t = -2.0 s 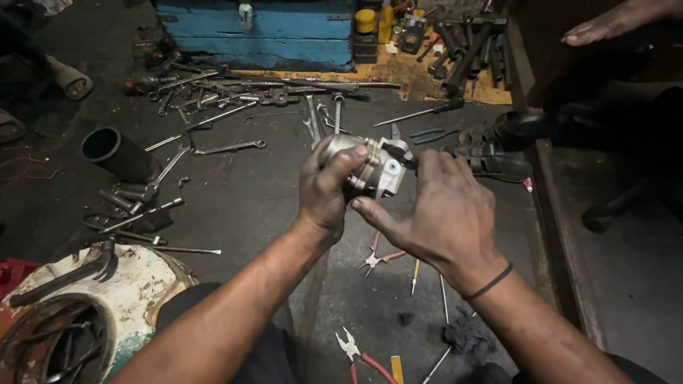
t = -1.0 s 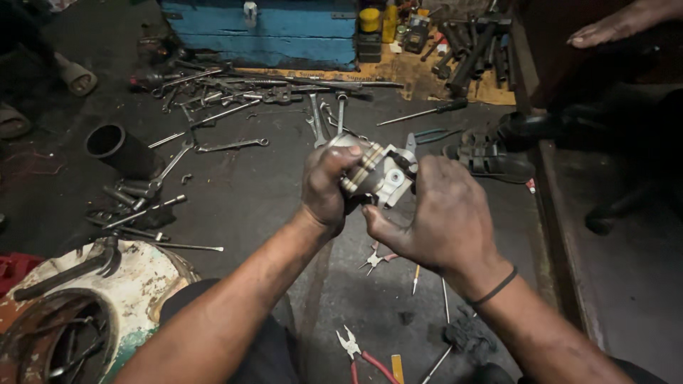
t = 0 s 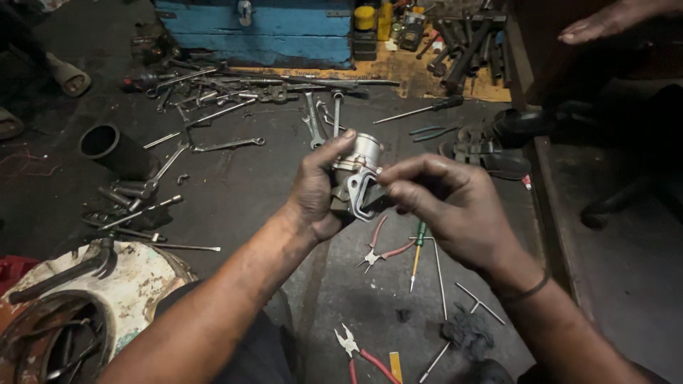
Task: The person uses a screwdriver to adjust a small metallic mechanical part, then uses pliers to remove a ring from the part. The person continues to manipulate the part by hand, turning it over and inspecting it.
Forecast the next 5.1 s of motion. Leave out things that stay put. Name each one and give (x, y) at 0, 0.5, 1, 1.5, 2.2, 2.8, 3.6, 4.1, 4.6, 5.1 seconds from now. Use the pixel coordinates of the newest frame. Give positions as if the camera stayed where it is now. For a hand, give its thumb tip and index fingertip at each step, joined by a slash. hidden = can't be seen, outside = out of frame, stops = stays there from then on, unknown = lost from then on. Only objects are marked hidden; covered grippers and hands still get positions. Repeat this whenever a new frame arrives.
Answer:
small metal pump with lever: (355, 176) (357, 181) (353, 179) (376, 198) (429, 182) (432, 177) (438, 166) (421, 160) (423, 160) (414, 162)
left hand: (347, 133)/(378, 147) (344, 145)/(382, 149) (339, 143)/(378, 143) (361, 139)/(402, 159) (404, 215)/(413, 190) (400, 215)/(405, 202) (420, 229)/(414, 159) (399, 190)/(398, 151) (392, 187)/(394, 145) (386, 174)/(388, 140)
right hand: (394, 191)/(384, 178) (383, 200)/(374, 172) (379, 199)/(371, 170) (357, 254)/(385, 140) (400, 240)/(428, 122) (404, 228)/(438, 120) (400, 209)/(468, 106) (449, 169)/(447, 122) (454, 168)/(453, 125) (439, 184)/(435, 149)

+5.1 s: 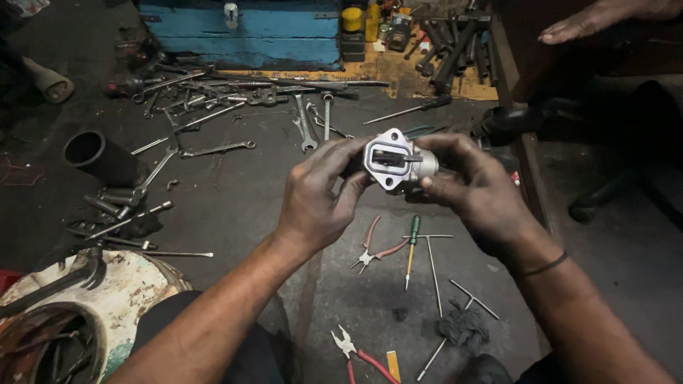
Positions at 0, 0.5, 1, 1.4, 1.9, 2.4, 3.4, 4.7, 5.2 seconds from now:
small metal pump with lever: (398, 162) (389, 168) (384, 171) (411, 166) (349, 172) (365, 166) (368, 178) (364, 188) (366, 189)
left hand: (370, 174)/(370, 141) (364, 166)/(362, 135) (352, 153)/(354, 153) (373, 168)/(382, 177) (332, 136)/(367, 163) (333, 132)/(389, 184) (361, 153)/(351, 169) (351, 159)/(349, 178) (354, 166)/(360, 175)
right hand: (423, 184)/(418, 149) (404, 204)/(400, 167) (400, 212)/(403, 179) (413, 178)/(422, 149) (395, 175)/(389, 196) (400, 167)/(401, 214) (398, 167)/(403, 218) (399, 186)/(403, 235) (388, 201)/(370, 192)

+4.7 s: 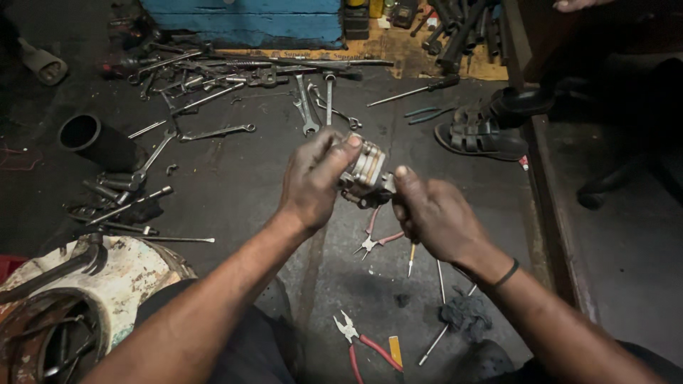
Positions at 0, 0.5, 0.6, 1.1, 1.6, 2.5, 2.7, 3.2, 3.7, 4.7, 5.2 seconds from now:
small metal pump with lever: (366, 171) (368, 171) (366, 167) (354, 168) (349, 168) (357, 169) (351, 172) (354, 176) (361, 174) (354, 176) (357, 182)
left hand: (351, 139)/(351, 160) (354, 147)/(362, 156) (356, 144)/(360, 150) (343, 126)/(355, 124) (338, 122)/(351, 132) (347, 128)/(358, 137) (349, 127)/(359, 138) (351, 130)/(360, 140) (359, 133)/(369, 143) (352, 138)/(363, 146) (353, 139)/(364, 141)
right hand: (402, 168)/(406, 219) (391, 183)/(372, 175) (380, 188)/(366, 177) (352, 201)/(366, 172) (349, 203)/(354, 175) (356, 193)/(362, 194) (348, 203)/(356, 192) (347, 203)/(351, 194) (353, 201)/(355, 191) (351, 206)/(352, 203) (350, 216)/(361, 201)

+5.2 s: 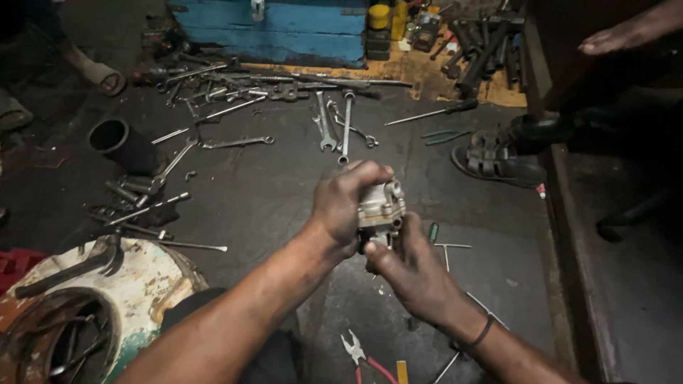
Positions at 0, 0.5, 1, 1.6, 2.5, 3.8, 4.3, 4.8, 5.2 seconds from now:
small metal pump with lever: (381, 211) (393, 202) (368, 201) (373, 210) (402, 204) (407, 169) (394, 174) (390, 172) (385, 174)
left hand: (380, 169)/(390, 172) (376, 160)/(382, 173) (350, 147)/(381, 173) (365, 164)/(382, 181) (390, 155)/(395, 174) (424, 160)/(416, 159) (382, 147)/(399, 156) (378, 145)/(397, 152) (370, 146)/(390, 155)
right hand: (372, 244)/(382, 229) (379, 240)/(436, 175) (444, 219)/(432, 204) (441, 212)/(428, 235) (459, 192)/(453, 193) (436, 170)/(391, 205) (402, 197)/(394, 202) (395, 195)/(387, 203) (386, 200)/(379, 194)

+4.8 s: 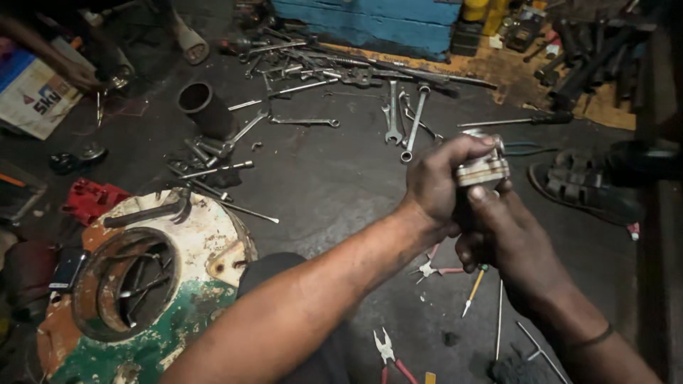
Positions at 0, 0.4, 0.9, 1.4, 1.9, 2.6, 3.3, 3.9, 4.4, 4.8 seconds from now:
small metal pump with lever: (482, 172) (479, 173) (471, 173) (471, 179) (473, 182) (472, 181) (465, 179) (493, 206) (485, 224) (481, 233)
left hand: (477, 140)/(496, 151) (470, 140)/(490, 153) (468, 140)/(487, 153) (464, 140)/(486, 154) (464, 146)/(492, 162) (464, 146)/(494, 155) (462, 148)/(485, 158) (491, 156)/(491, 190) (504, 180)/(475, 210) (517, 185)/(466, 220)
right hand: (482, 197)/(468, 204) (474, 201)/(463, 193) (469, 199)/(456, 199) (466, 205)/(458, 202) (466, 218)/(464, 194) (466, 215)/(471, 195) (461, 215)/(463, 199) (480, 237)/(558, 174) (461, 252)/(522, 184) (453, 264)/(517, 187)

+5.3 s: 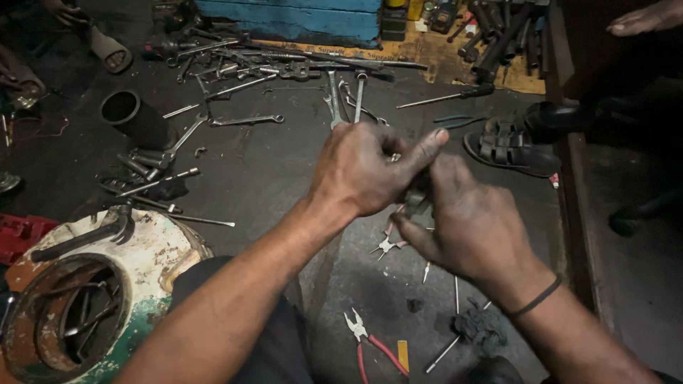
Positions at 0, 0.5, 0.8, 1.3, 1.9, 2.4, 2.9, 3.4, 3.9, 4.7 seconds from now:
small metal pump with lever: (414, 190) (417, 189) (411, 178) (418, 165) (416, 165) (405, 169) (390, 180) stops
left hand: (442, 141)/(398, 177) (438, 141)/(396, 174) (427, 131)/(392, 172) (421, 136)/(416, 137) (408, 117)/(417, 144) (402, 124)/(415, 138) (396, 133)/(396, 143) (385, 133)/(387, 139) (387, 132)/(389, 138) (391, 126)/(396, 142)
right hand: (401, 222)/(430, 160) (405, 226)/(441, 173) (431, 195)/(458, 136) (462, 152)/(415, 159) (429, 198)/(444, 158) (408, 217)/(438, 191) (384, 235)/(422, 175) (374, 234)/(412, 162) (385, 241)/(423, 179) (391, 237)/(416, 163)

